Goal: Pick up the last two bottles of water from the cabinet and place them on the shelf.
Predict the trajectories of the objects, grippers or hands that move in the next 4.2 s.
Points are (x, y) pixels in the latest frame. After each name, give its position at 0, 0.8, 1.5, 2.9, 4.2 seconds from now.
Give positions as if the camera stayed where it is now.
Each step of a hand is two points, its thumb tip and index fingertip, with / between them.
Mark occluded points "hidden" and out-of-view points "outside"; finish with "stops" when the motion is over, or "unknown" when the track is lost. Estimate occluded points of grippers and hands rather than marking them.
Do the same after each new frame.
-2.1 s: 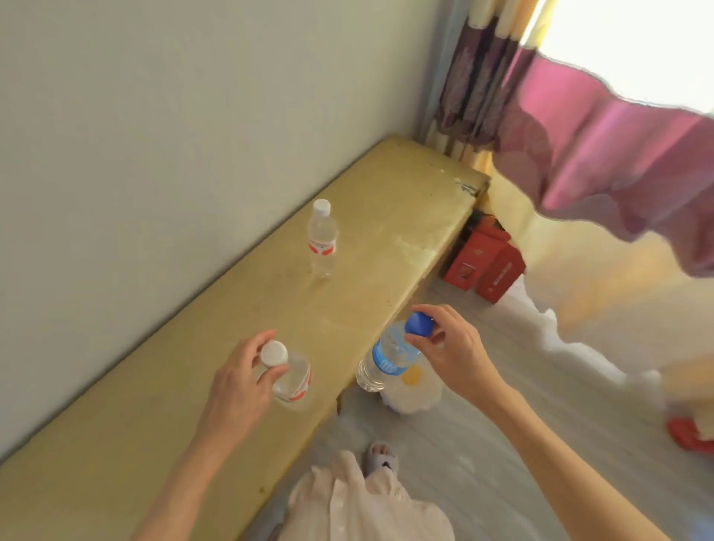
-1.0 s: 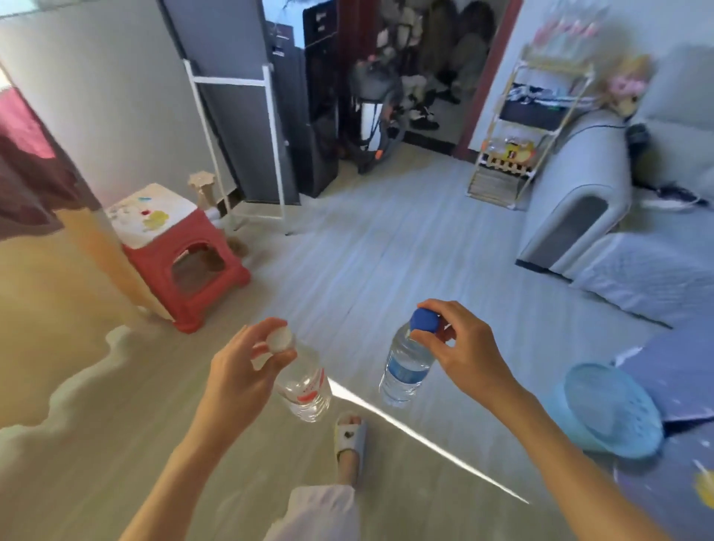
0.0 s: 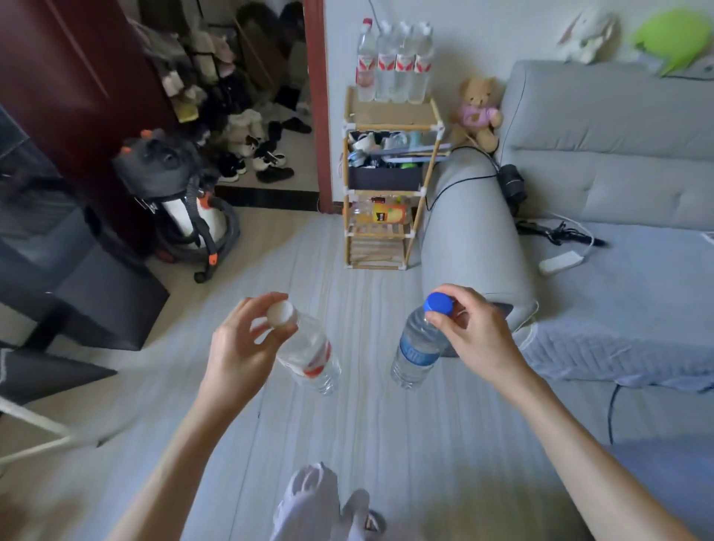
white-capped water bottle with red label: (307, 350) (364, 83) (374, 48) (375, 54) (390, 54)
blue-capped water bottle with blue label: (421, 342) (420, 88) (403, 53) (396, 55) (410, 57)
left hand: (293, 322)/(293, 299) (361, 65)/(367, 51) (368, 36)/(375, 27) (376, 37)/(375, 29) (391, 38)/(392, 29)
right hand: (429, 315)/(432, 295) (424, 61)/(426, 55) (406, 36)/(404, 30) (394, 39)/(396, 33) (409, 41)/(408, 32)

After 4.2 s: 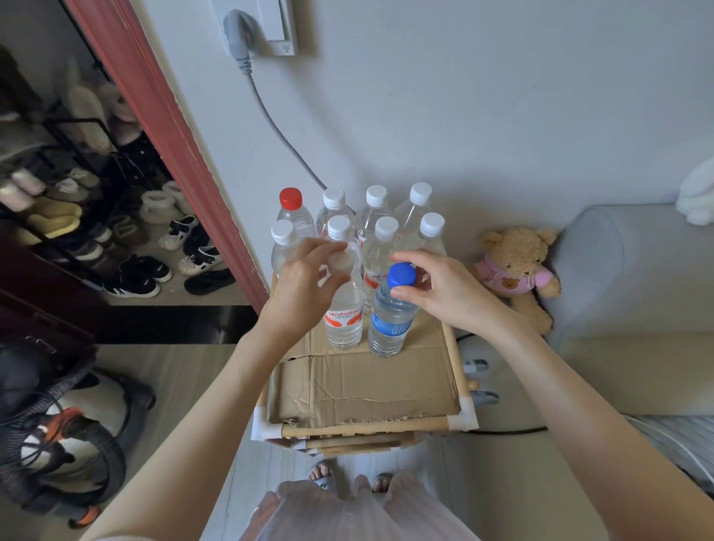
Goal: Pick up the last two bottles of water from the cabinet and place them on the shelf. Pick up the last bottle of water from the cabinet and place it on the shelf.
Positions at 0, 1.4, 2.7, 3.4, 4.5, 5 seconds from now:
white-capped water bottle with red label: (344, 305) (344, 307) (345, 306) (345, 324) hidden hidden
left hand: (344, 274)/(343, 244) (341, 270)/(341, 249) (339, 279)/(342, 252) (292, 489)/(264, 443) unknown
right hand: (389, 288)/(384, 253) (387, 271)/(377, 249) (374, 266)/(387, 246) (337, 461)/(314, 404) unknown

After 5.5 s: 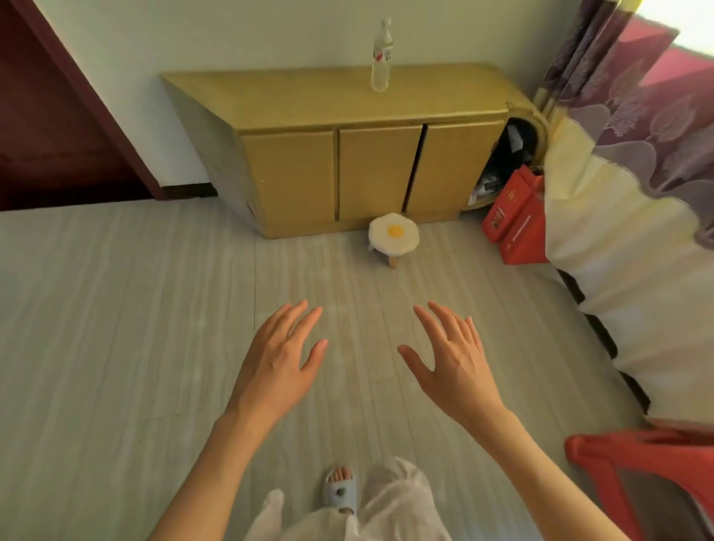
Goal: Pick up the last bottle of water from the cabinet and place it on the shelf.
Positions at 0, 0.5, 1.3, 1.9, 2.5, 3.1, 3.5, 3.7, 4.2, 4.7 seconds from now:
white-capped water bottle with red label: (382, 57) (382, 57) (382, 57) (392, 49) (482, 63) (550, 272) outside outside hidden hidden
left hand: (323, 339)/(315, 312) (351, 135)/(343, 134) (351, 43)/(349, 50) (372, 38)/(367, 28) (461, 54)/(467, 42) (546, 236)/(565, 244) outside outside unknown
right hand: (401, 343)/(418, 309) (407, 142)/(418, 126) (383, 49)/(393, 49) (389, 25)/(397, 27) (466, 42)/(471, 53) (563, 230)/(561, 264) outside outside unknown

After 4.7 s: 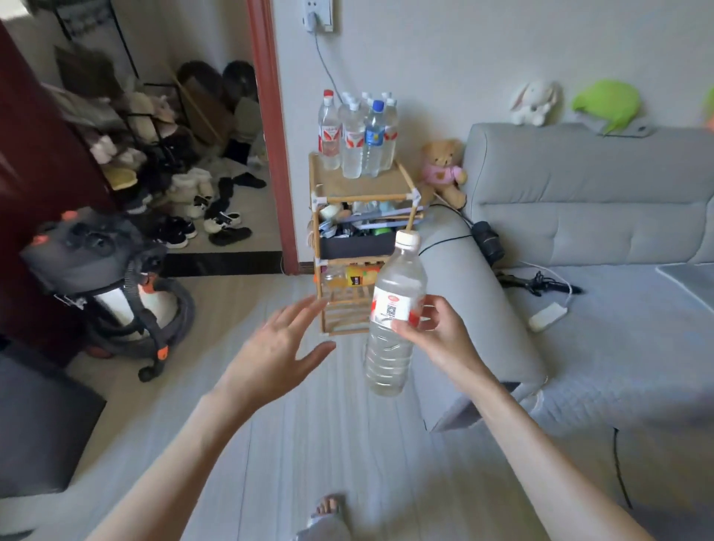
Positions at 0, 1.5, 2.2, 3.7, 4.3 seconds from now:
white-capped water bottle with red label: (395, 315) (396, 142) (400, 130) (394, 135) (394, 135)
left hand: (335, 344)/(324, 296) (365, 192)/(361, 191) (366, 191)/(359, 194) (369, 181)/(361, 188) (364, 189)/(359, 191)
right hand: (390, 324)/(409, 304) (400, 152)/(398, 141) (396, 141)/(398, 130) (394, 145)/(395, 131) (395, 134)/(405, 123)

